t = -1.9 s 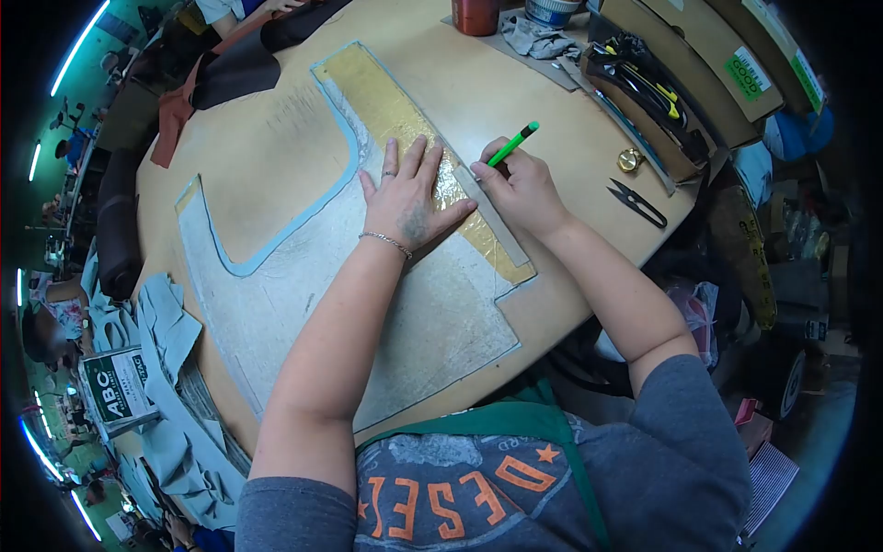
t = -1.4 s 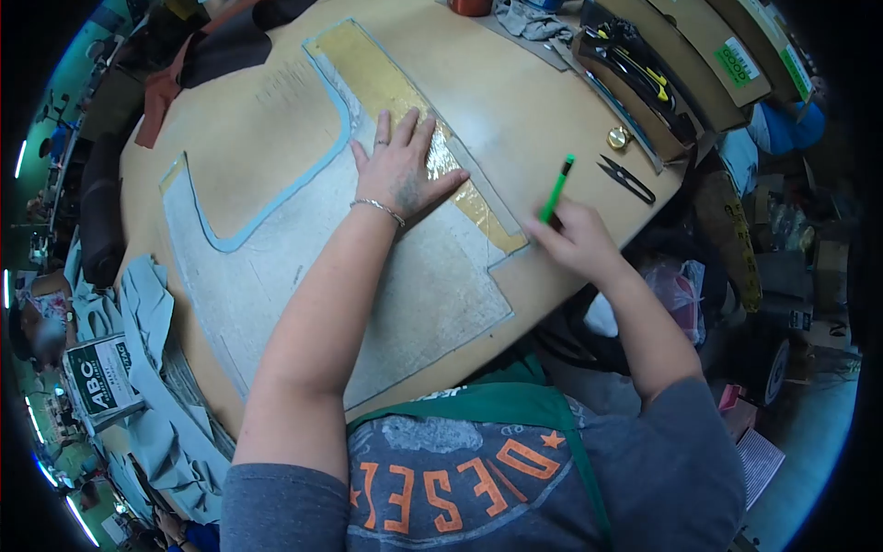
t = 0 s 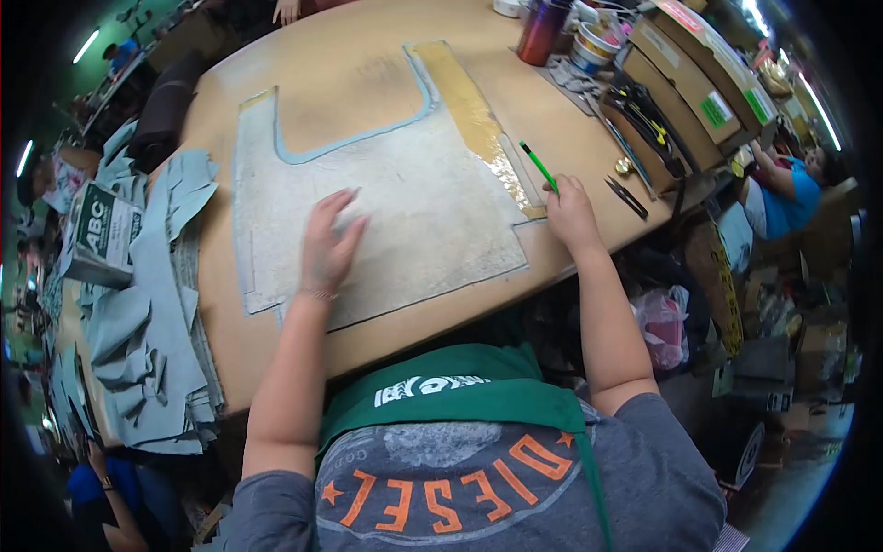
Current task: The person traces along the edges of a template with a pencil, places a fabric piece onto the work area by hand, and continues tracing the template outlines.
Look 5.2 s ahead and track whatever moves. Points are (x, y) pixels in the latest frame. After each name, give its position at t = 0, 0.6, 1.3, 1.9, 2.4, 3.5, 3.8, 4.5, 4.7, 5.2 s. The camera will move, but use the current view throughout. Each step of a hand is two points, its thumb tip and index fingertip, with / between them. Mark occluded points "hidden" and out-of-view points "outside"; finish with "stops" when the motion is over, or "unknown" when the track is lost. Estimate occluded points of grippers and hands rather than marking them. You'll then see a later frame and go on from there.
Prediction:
green pencil: (542, 170) (539, 150) (556, 155) (572, 154) (575, 152) (585, 143) (584, 143) (580, 147) (578, 149) (553, 144)
U-notched cardboard template with yellow tape: (386, 214) (379, 214) (406, 212) (431, 214) (428, 213) (461, 194) (456, 184) (450, 198) (439, 198) (320, 156)
light blue U-notched fabric piece: (359, 137) (359, 137) (359, 137) (268, 211) (271, 228) (174, 502) outside (221, 549) stops
light blue U-notched fabric piece: (131, 352) (131, 352) (131, 352) (131, 352) (131, 352) (131, 352) (131, 352) (131, 352) (124, 361) (140, 369)
left hand: (362, 220)/(350, 195) (255, 282)/(235, 273) (260, 284)/(243, 269) (266, 280)/(232, 266) (269, 271)/(249, 279) unknown
right hand: (551, 192)/(549, 185) (525, 176)/(528, 171) (535, 186)/(542, 171) (567, 170)/(586, 166) (566, 164)/(585, 163) (571, 153)/(596, 158) (570, 153)/(597, 156) (569, 159)/(590, 162) (569, 161)/(589, 166) (537, 161)/(541, 156)

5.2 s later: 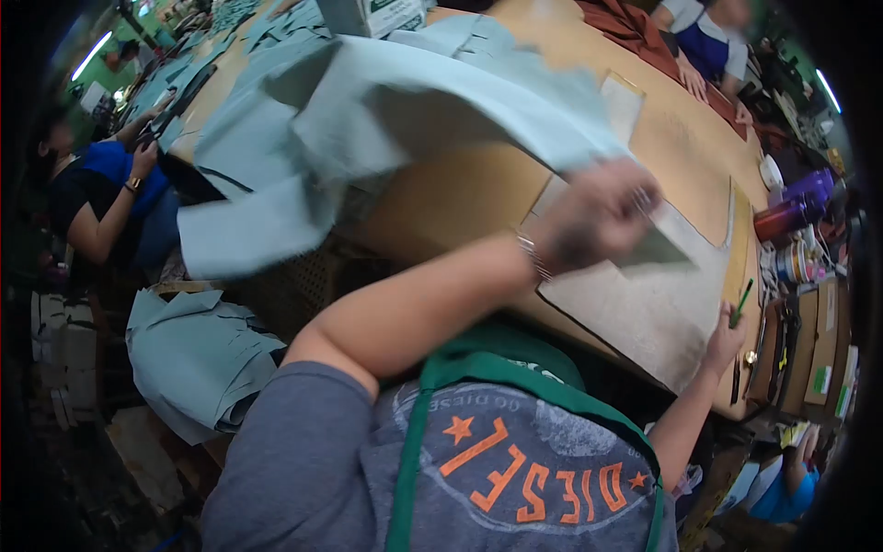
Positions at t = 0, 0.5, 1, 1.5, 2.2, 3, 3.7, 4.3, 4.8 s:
green pencil: (742, 304) (711, 334) (701, 221) (708, 269) (708, 338) (733, 230) (729, 201) (765, 231) (712, 335)
light blue U-notched fabric piece: (400, 110) (609, 229) (587, 225) (756, 89) (602, 266) (595, 263) (580, 263) stops
left hand: (654, 218)/(653, 202) (519, 240)/(518, 218) (491, 161)/(472, 133) outside (458, 218)/(485, 209) (578, 247)/(580, 205) (579, 245)/(582, 203) unknown
right hand: (727, 303)/(728, 302) (697, 337)/(699, 338) (683, 239)/(696, 237) unknown

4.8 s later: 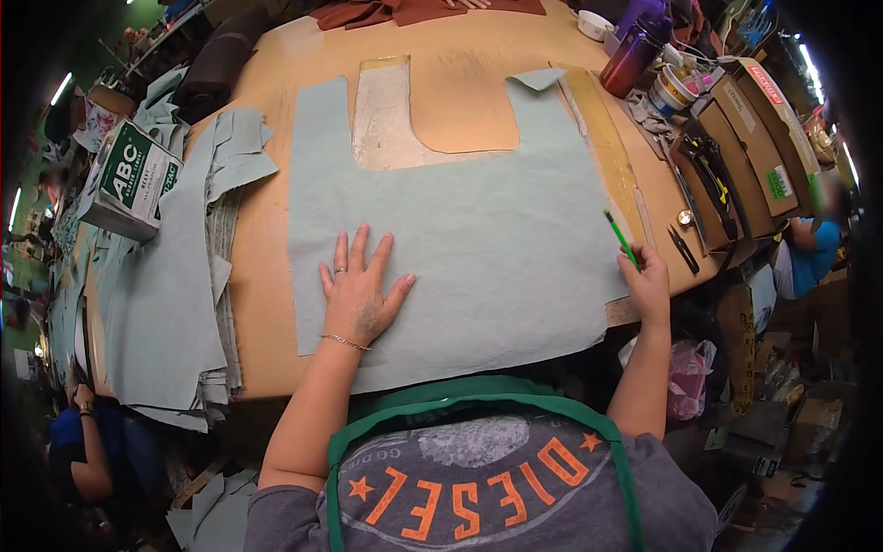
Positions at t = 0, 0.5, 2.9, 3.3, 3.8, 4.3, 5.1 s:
green pencil: (622, 241) (614, 250) (617, 293) (668, 267) (574, 233) (666, 139) (616, 139)
light blue U-notched fabric piece: (455, 262) (449, 245) (595, 115) (427, 234) (428, 253) (440, 233) (443, 158)
left hand: (407, 280)/(385, 239) (395, 260)/(373, 221) unknown
right hand: (620, 257)/(621, 251) (617, 263)/(624, 260) (585, 309)/(605, 278) (660, 254)/(647, 251) (573, 256)/(588, 254) (633, 149)/(635, 127) (588, 152)/(596, 143)

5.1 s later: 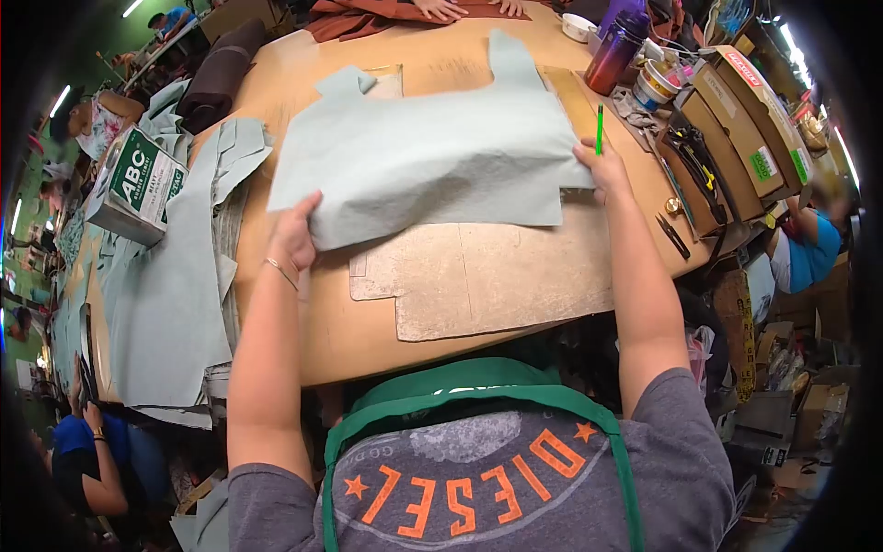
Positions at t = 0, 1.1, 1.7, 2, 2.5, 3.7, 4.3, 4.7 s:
green pencil: (599, 132) (634, 239) (604, 247) (636, 191) (671, 167) (738, 261) (735, 272) (735, 277)
U-notched cardboard template with yellow tape: (476, 255) (476, 255) (476, 255) (605, 178) (622, 176) (687, 136) (677, 128) (666, 114)
light blue U-notched fabric piece: (435, 159) (457, 231) (457, 231) (457, 231) (457, 231) (459, 239) (466, 245) (472, 245)
left hand: (317, 189)/(325, 192) (295, 293)/(289, 295) (395, 254)/(369, 220) (384, 245)/(349, 212) unknown
right hand: (572, 147)/(580, 138) (624, 253)/(635, 236) (617, 258)/(614, 237) (632, 205)/(641, 205) (639, 183)/(640, 168) (725, 225)/(729, 225) (721, 233)/(727, 230) (719, 240)/(737, 236)

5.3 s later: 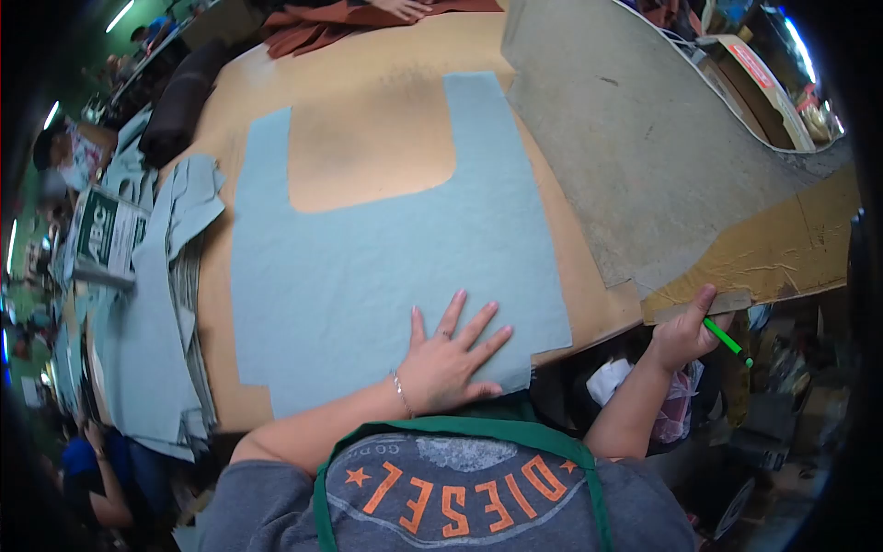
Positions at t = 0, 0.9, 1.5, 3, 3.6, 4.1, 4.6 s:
green pencil: (726, 339) (802, 451) (641, 271) (537, 202) (543, 202) (553, 194) (556, 197)
U-notched cardboard template with yellow tape: (655, 145) (695, 202) (367, 310) (377, 266) (380, 263) (368, 270) (371, 268)
light blue U-notched fabric piece: (393, 283) (396, 255) (377, 166) stops
left hand: (499, 391)/(507, 326) (380, 279)/(349, 230) (200, 291)/(214, 259) (274, 256)/(241, 231) (269, 285)/(246, 234) (271, 286)/(243, 240) (274, 289)/(241, 249)
right hand: (711, 292)/(720, 284) (798, 419)/(798, 385) (604, 272)/(606, 254) (533, 214)/(555, 205) (539, 224)/(552, 199) (546, 218)/(558, 188) (549, 221)/(560, 189)

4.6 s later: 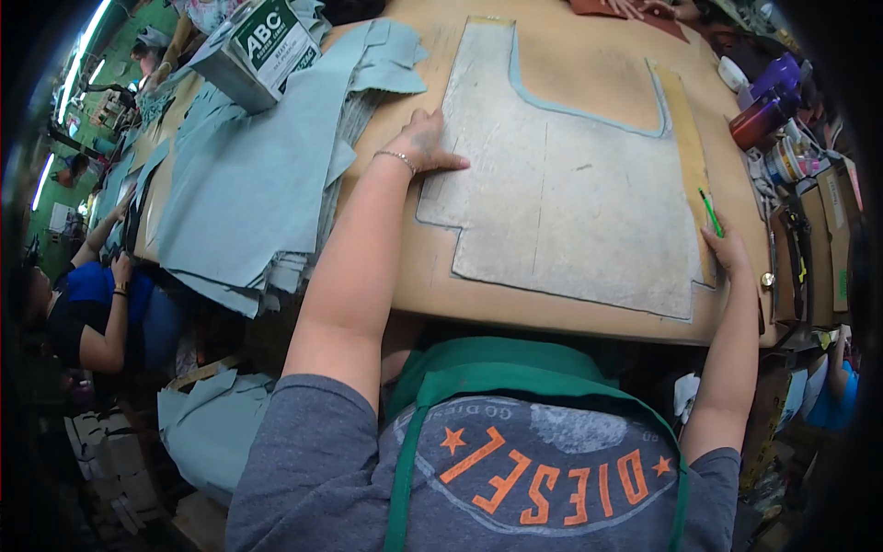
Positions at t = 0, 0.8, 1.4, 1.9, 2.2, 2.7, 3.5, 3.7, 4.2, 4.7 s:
U-notched cardboard template with yellow tape: (577, 193) (576, 190) (577, 191) (591, 197) stops
left hand: (466, 168)/(436, 118) (469, 171)/(438, 122) (459, 172)/(438, 121) (464, 174)/(440, 113) (463, 174)/(439, 113) (457, 172)/(435, 112) (451, 169)/(441, 122) (447, 169)/(436, 119) (463, 158)/(457, 127) (458, 167)/(442, 123)

